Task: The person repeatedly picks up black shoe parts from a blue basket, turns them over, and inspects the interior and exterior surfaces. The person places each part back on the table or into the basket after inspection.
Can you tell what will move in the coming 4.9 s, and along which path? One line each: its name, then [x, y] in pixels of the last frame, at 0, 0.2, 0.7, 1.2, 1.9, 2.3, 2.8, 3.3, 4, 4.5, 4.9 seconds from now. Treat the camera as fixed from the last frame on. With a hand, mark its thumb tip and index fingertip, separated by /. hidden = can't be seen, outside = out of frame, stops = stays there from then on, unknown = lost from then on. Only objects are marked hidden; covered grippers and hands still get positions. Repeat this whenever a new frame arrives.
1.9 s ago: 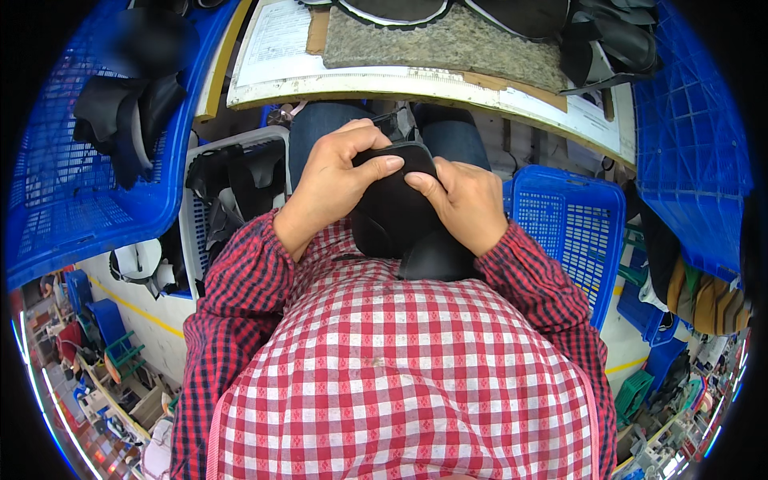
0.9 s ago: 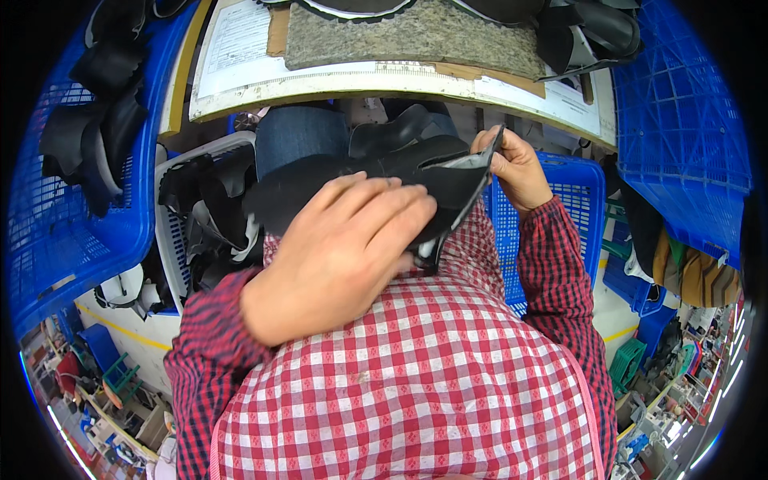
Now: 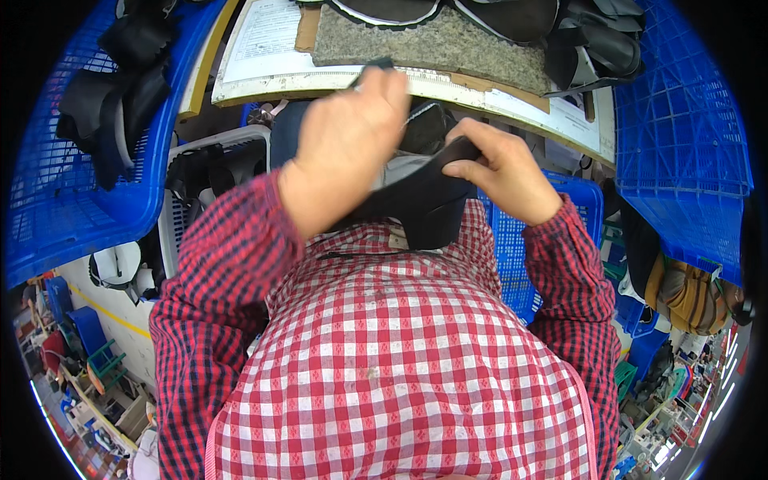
black shoe upper with gray lining: [408, 186] [406, 163] [386, 154] [395, 154] [403, 174] [405, 172] [401, 169] [403, 175] [423, 178] [411, 154] [435, 160]
left hand: [373, 133]/[377, 103] [412, 197]/[444, 157] [378, 197]/[390, 184] [409, 191]/[418, 154] [426, 187]/[426, 161] [404, 191]/[399, 181] [415, 188]/[421, 169] [385, 190]/[401, 178] [386, 225]/[398, 210] [408, 182]/[428, 159] [392, 185]/[429, 162]
right hand: [452, 173]/[455, 149] [466, 201]/[478, 163] [467, 204]/[487, 191] [466, 179]/[474, 159] [451, 165]/[457, 156] [449, 161]/[451, 161] [435, 183]/[435, 178] [457, 214]/[465, 195] [484, 240]/[481, 210] [451, 211]/[457, 205] [423, 194]/[430, 188]

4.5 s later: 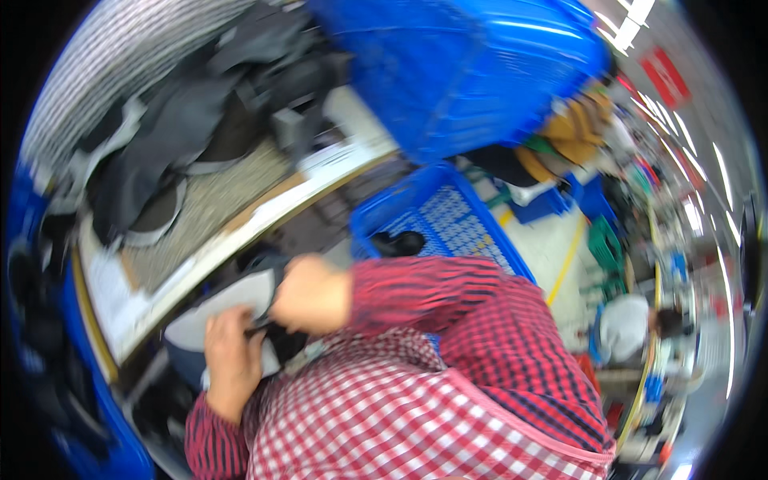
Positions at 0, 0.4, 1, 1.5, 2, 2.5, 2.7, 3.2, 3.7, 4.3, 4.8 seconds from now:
black shoe upper with gray lining: [240, 318] [258, 305] [248, 310] [255, 313] [286, 309] [272, 327] [267, 337] [275, 342] stops
left hand: [255, 336]/[248, 314] [246, 349]/[250, 316] [223, 319]/[227, 317] [257, 336]/[247, 305] [252, 315]/[255, 299] [245, 320]/[242, 310] [257, 312]/[259, 313] [262, 325]/[265, 315] stops
right hand: [300, 326]/[303, 317] [274, 332]/[276, 324] [252, 333]/[259, 330] [265, 317]/[269, 312] [278, 305]/[273, 294] [288, 309]/[278, 300] [285, 318]/[284, 316] [292, 313]/[280, 301] [281, 310]/[276, 289] [280, 316]/[278, 299] [283, 310]/[281, 293]

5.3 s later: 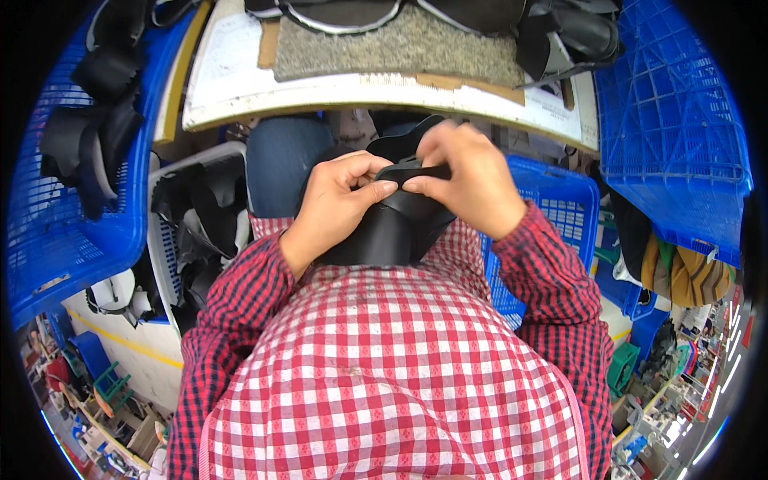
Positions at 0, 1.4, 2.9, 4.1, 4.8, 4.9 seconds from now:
black shoe upper with gray lining: [390, 206] [329, 35] [331, 45] [375, 192] [340, 186] [186, 146]
left hand: [395, 187]/[399, 172] outside [379, 39]/[367, 32] [394, 189]/[383, 182] [318, 195]/[310, 184] [133, 178]/[122, 170]
right hand: [414, 179]/[428, 151] [379, 7]/outside [397, 17]/outside [425, 174]/[433, 163] [403, 179]/[423, 139] [391, 154]/[413, 107]

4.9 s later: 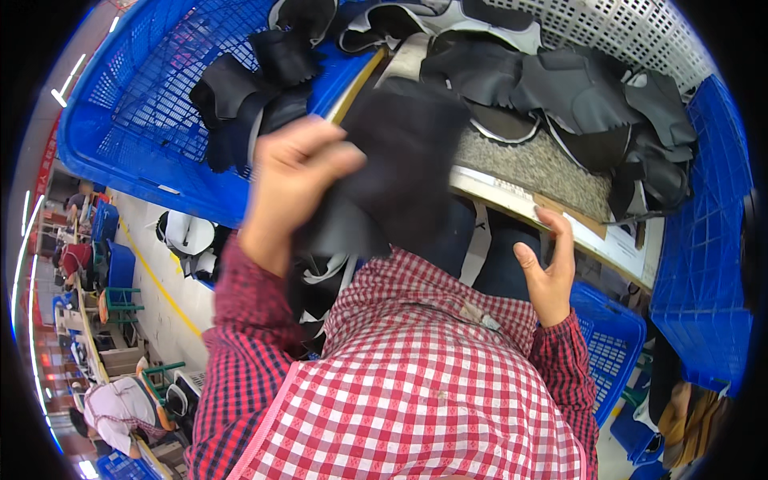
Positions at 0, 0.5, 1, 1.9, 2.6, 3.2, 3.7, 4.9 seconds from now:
black shoe upper with gray lining: [384, 168] [289, 42] stops
black shoe upper with gray lining: [480, 78] [480, 78] [480, 78] [448, 29] [428, 143] [349, 79] [452, 146] [558, 164]
black shoe upper with gray lining: [578, 98] [578, 98] [578, 98] [578, 98] [578, 98] [557, 53] [539, 85] [539, 85]
left hand: [349, 162]/[341, 151] [442, 30]/[446, 20] outside [368, 32]/[357, 16] [391, 196]/[376, 163] [323, 133]/[301, 71] [427, 185]/[450, 107] [490, 159]/[509, 145]
right hand: [519, 242]/[541, 217] [479, 260]/[481, 256] [477, 263]/[477, 261] [488, 203]/[487, 167] [468, 150]/[493, 135] [606, 76]/[619, 82] [510, 175]/[518, 171] [562, 236]/[521, 231]

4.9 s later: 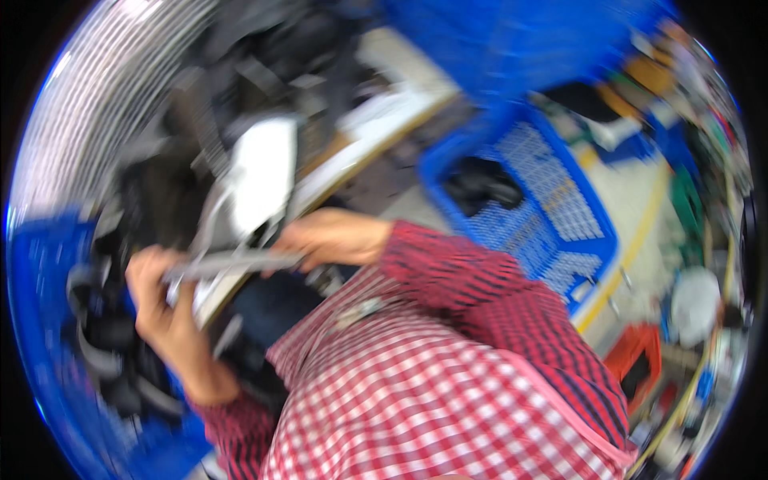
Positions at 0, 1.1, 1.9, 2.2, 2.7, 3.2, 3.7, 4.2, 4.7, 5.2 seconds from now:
black shoe upper with gray lining: [216, 204] [221, 202] [218, 226] [197, 208] [182, 179] [199, 186] [203, 201] [239, 218] [328, 247] [326, 249]
left hand: [188, 279]/[175, 267] [219, 285]/[206, 288] [228, 296]/[209, 284] [181, 267]/[167, 267] [229, 247]/[219, 220] [264, 267]/[267, 253] [197, 237]/[216, 213] [228, 282]/[236, 277] [312, 303]/[319, 282] [321, 300]/[317, 280]
right hand: [287, 223]/[276, 255] [253, 238]/[206, 242] [255, 241]/[225, 249] [240, 247]/[221, 237] [206, 164]/[212, 166] [216, 140]/[215, 143] [209, 195]/[208, 194] [264, 229]/[259, 206] [339, 277]/[340, 275] [345, 294]/[345, 290]

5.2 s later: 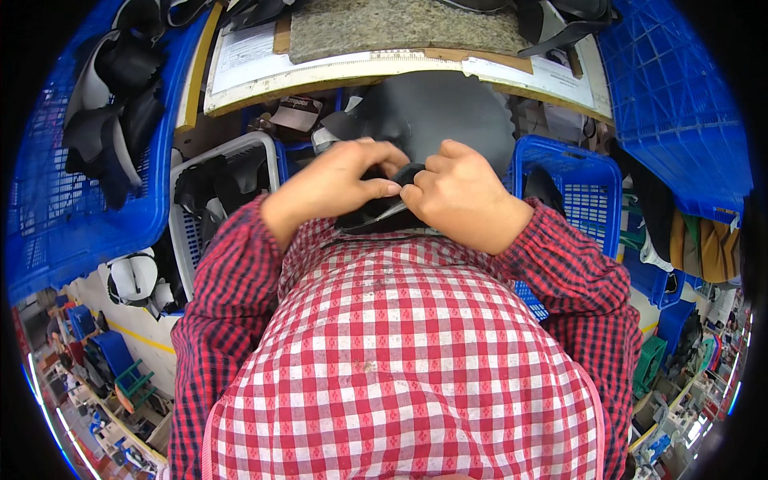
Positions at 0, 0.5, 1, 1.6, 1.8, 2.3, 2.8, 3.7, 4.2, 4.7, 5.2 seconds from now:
black shoe upper with gray lining: [414, 138] [407, 158] [404, 159] [400, 164] [399, 163] [425, 186] [439, 192] [437, 190] [428, 188] [434, 192] [439, 193]
left hand: [388, 187]/[397, 163] [399, 186]/[406, 183] [391, 192]/[404, 182] [393, 200]/[395, 194] [396, 201]/[397, 196] [391, 146]/[402, 142] [417, 159]/[428, 159] [399, 172]/[391, 136] [400, 172]/[393, 139] [415, 166]/[412, 156] [412, 174]/[415, 145]
right hand: [423, 201]/[429, 198] [431, 188]/[437, 188] [414, 192]/[423, 197] [403, 209]/[425, 211] [422, 204]/[448, 179] [450, 203]/[461, 197] [446, 201]/[444, 200] [441, 194]/[443, 174] [418, 189]/[434, 164] [420, 190]/[440, 175] [435, 200]/[446, 194]

